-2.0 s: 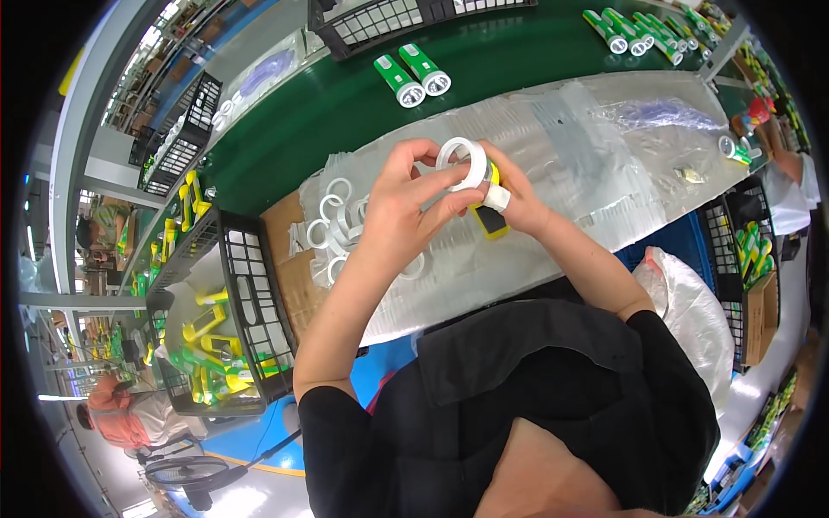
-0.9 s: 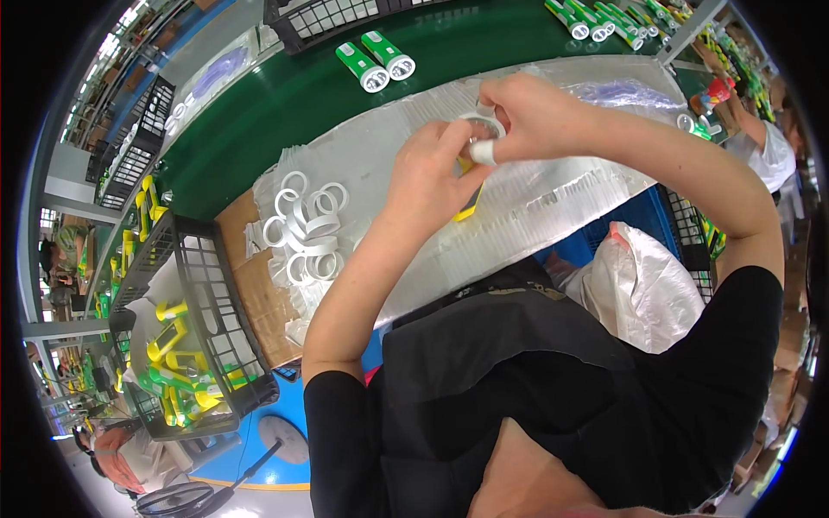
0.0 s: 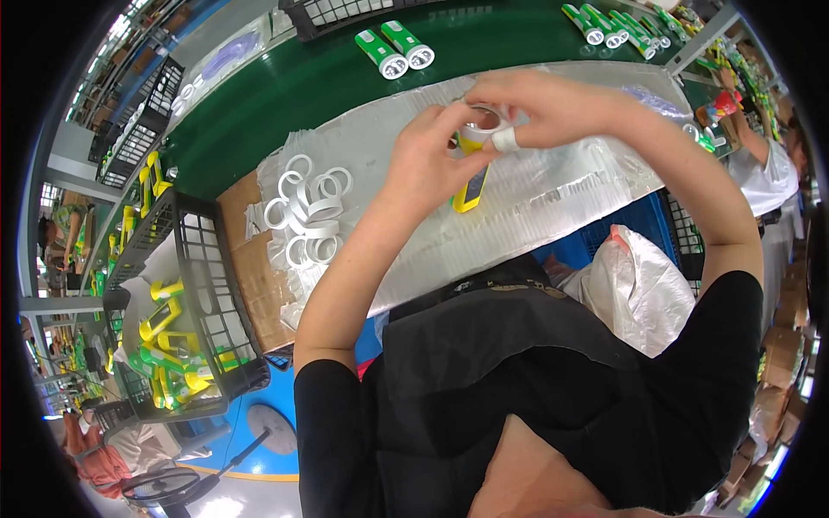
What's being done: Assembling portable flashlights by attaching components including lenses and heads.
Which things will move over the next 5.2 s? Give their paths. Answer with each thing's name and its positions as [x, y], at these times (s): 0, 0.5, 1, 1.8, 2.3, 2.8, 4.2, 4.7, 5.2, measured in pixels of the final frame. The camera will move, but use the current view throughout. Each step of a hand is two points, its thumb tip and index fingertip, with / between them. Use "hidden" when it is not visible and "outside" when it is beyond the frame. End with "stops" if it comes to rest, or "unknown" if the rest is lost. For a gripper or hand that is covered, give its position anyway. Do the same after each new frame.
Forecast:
green and yellow flashlight: [471, 181] [501, 136] [448, 110] [518, 14] stops
white plastic ring: [481, 124] [518, 108] [466, 84] hidden hidden hidden hidden hidden hidden
green and yellow flashlight: hidden hidden hidden [121, 248] [455, 180] [500, 239] [484, 258] [460, 183] [460, 185]
white plastic ring: [368, 239] [368, 239] [368, 239] [368, 239] [368, 239] [368, 239] [368, 239] [380, 202] [431, 145]
left hand: [496, 153]/[485, 123] [523, 163]/[492, 90] [432, 140]/[402, 103] [135, 235]/[130, 237] [448, 240]/[452, 206] [442, 140]/[470, 141] [460, 223]/[480, 192] [383, 227]/[382, 192] [449, 186]/[439, 145]
right hand: [485, 142]/[495, 107] [511, 122]/[514, 95] [459, 69]/[446, 63] [454, 29]/[441, 29] [458, 122]/[442, 120] [492, 213]/[466, 197] [459, 225]/[444, 197] [452, 151]/[433, 131] [443, 168]/[421, 132]

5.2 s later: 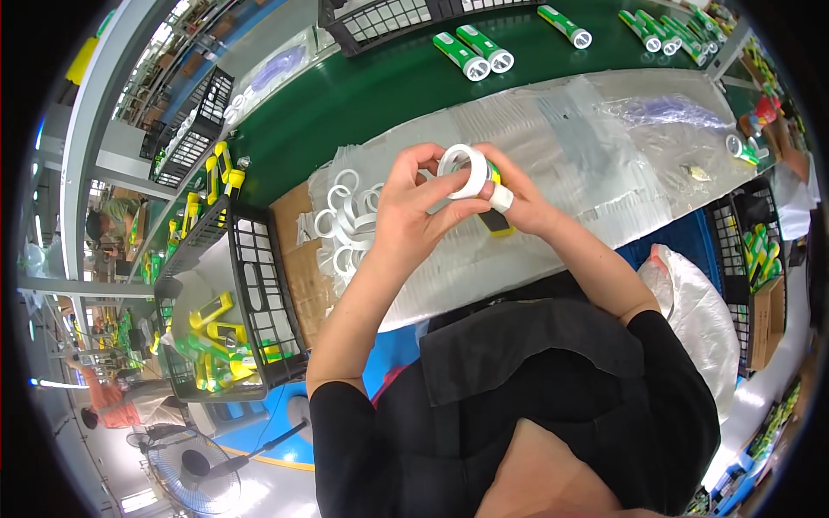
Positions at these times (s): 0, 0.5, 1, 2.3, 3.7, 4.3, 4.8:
green and yellow flashlight: [492, 207] [503, 218] [500, 224] [508, 209] [498, 16] [517, 11] [517, 11]
white plastic ring: [462, 171] [513, 166] [541, 132] [545, 124] hidden hidden hidden
left hand: [481, 208]/[471, 171] [520, 207]/[518, 168] [548, 184]/[539, 159] [552, 164]/[541, 139] [511, 60]/[501, 43] [620, 96]/[616, 93] [619, 75]/[615, 73]
right hand: [476, 192]/[458, 155] [536, 190]/[524, 154] [541, 148]/[551, 121] [537, 127]/[541, 113] [675, 125]/[685, 117] [655, 129]/[667, 118] [632, 122]/[646, 101]

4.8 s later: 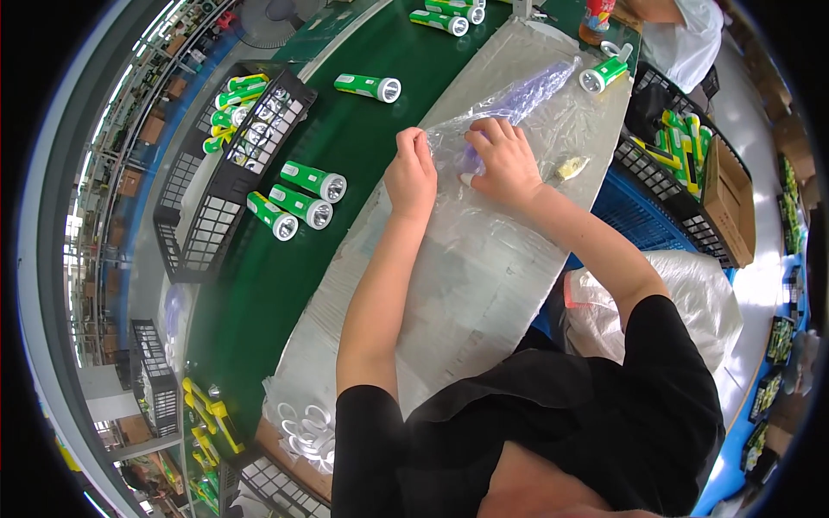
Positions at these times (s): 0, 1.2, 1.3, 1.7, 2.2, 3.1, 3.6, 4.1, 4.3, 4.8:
stack of clear purplish lenses: hidden [483, 139] [481, 140] [476, 140] [472, 141] [487, 152] [477, 150] [455, 237] [439, 253] [404, 311]
left hand: [425, 136]/[420, 135] [416, 131]/[409, 131] [416, 132]/[409, 132] [417, 134]/[411, 135] [421, 143]/[414, 142] [421, 144]/[414, 144] [421, 144]/[414, 144] [422, 147]/[412, 142] [393, 212]/[372, 170] [424, 320]/[396, 293]
right hand: [472, 171]/[471, 135] [489, 164]/[497, 117] [487, 164]/[494, 118] [487, 162]/[487, 116] [485, 157]/[479, 115] [493, 171]/[497, 119] [493, 172]/[481, 119] [468, 261]/[455, 195] [448, 277]/[432, 212] [422, 321]/[399, 271]

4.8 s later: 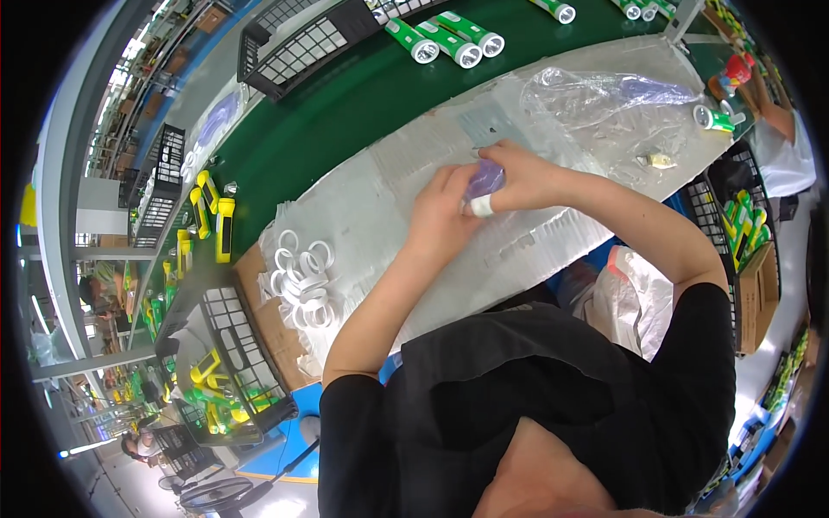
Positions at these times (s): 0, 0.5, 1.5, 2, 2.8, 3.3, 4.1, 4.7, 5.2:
stack of clear purplish lenses: [483, 181] [471, 183] [465, 195] [428, 219] stops
green and yellow flashlight: [224, 229] [224, 229] [224, 229] [231, 215] [358, 346] [386, 352] [395, 332] [367, 349] [340, 314]
left hand: [489, 206]/[482, 164] [474, 205]/[465, 162] [474, 225]/[463, 171] [249, 214]/[226, 211] [326, 258]/[348, 242] [384, 325]/[383, 305] [390, 278]/[367, 245] [372, 307]/[369, 278] [332, 252]/[318, 234]
right hand: [487, 205]/[482, 156] [502, 177]/[494, 144] [514, 175]/[504, 151] [539, 147]/[529, 131] [368, 339]/[354, 308] [388, 344]/[380, 319] [401, 293]/[396, 272] [377, 304]/[366, 283] [355, 265]/[348, 237]

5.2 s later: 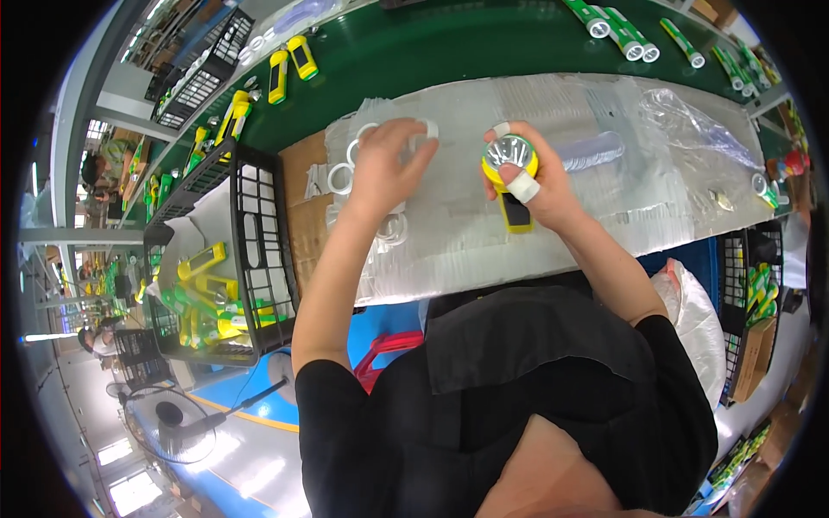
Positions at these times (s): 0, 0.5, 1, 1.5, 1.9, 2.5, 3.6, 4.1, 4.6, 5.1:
green and yellow flashlight: [513, 192] [519, 198] [534, 199] [537, 198] [535, 196] [533, 196] [504, 38] [587, 18] stops
white plastic ring: [424, 135] [495, 153] [555, 152] [568, 156] [563, 146] [554, 146] [537, 23] hidden hidden hidden
green and yellow flashlight: [302, 57] [302, 57] [302, 57] [302, 57] [302, 57] [302, 57] [302, 57] [335, 49] [379, 36] [495, 196]
green and yellow flashlight: [277, 76] [277, 76] [277, 76] [277, 76] [277, 76] [277, 76] [277, 76] [306, 51] [295, 98] [294, 191]
left hand: [434, 156]/[426, 132] [510, 194]/[501, 156] [544, 192]/[548, 151] [565, 191]/[569, 156] [565, 182]/[564, 152] [561, 179]/[555, 150] [456, 45]/[427, 15] [352, 58]/[328, 64] [323, 117]/[317, 107] [431, 133]/[452, 129]
right hand: [497, 163]/[488, 137] [500, 173]/[492, 130] [572, 176]/[556, 129] [597, 171]/[568, 142] [567, 156]/[586, 127] [556, 163]/[584, 129] [528, 17]/[541, 13] [481, 24]/[480, 15] [381, 4]/[382, 13] [466, 180]/[465, 150]

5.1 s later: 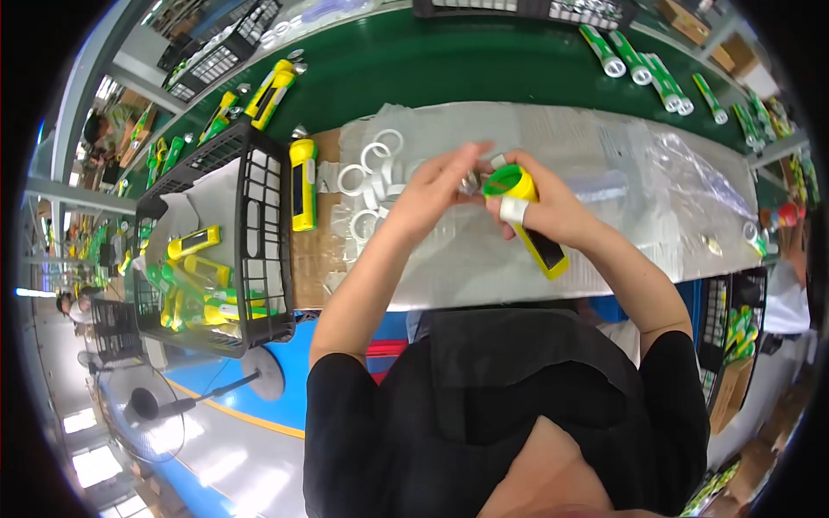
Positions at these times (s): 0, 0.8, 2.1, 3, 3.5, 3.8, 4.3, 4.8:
green and yellow flashlight: [528, 223] [547, 270] [530, 229] [550, 253] [558, 248] [540, 249] [541, 237] [471, 57]
white plastic ring: [428, 174] [428, 174] [450, 136] [549, 208] [572, 209] [566, 198] [588, 205] [534, 53]
left hand: [463, 149]/[480, 148] [507, 214]/[499, 168] [459, 157]/[456, 130] [524, 254]/[543, 214] [562, 238]/[569, 203] [556, 232]/[563, 200] [551, 251]/[560, 149] [456, 83]/[435, 45]
right hand: [492, 201]/[491, 171] [544, 244]/[528, 225] [517, 208]/[520, 177] [545, 250]/[560, 189] [606, 218]/[583, 198] [580, 215]/[580, 190] [579, 229]/[583, 183] [535, 45]/[533, 40]

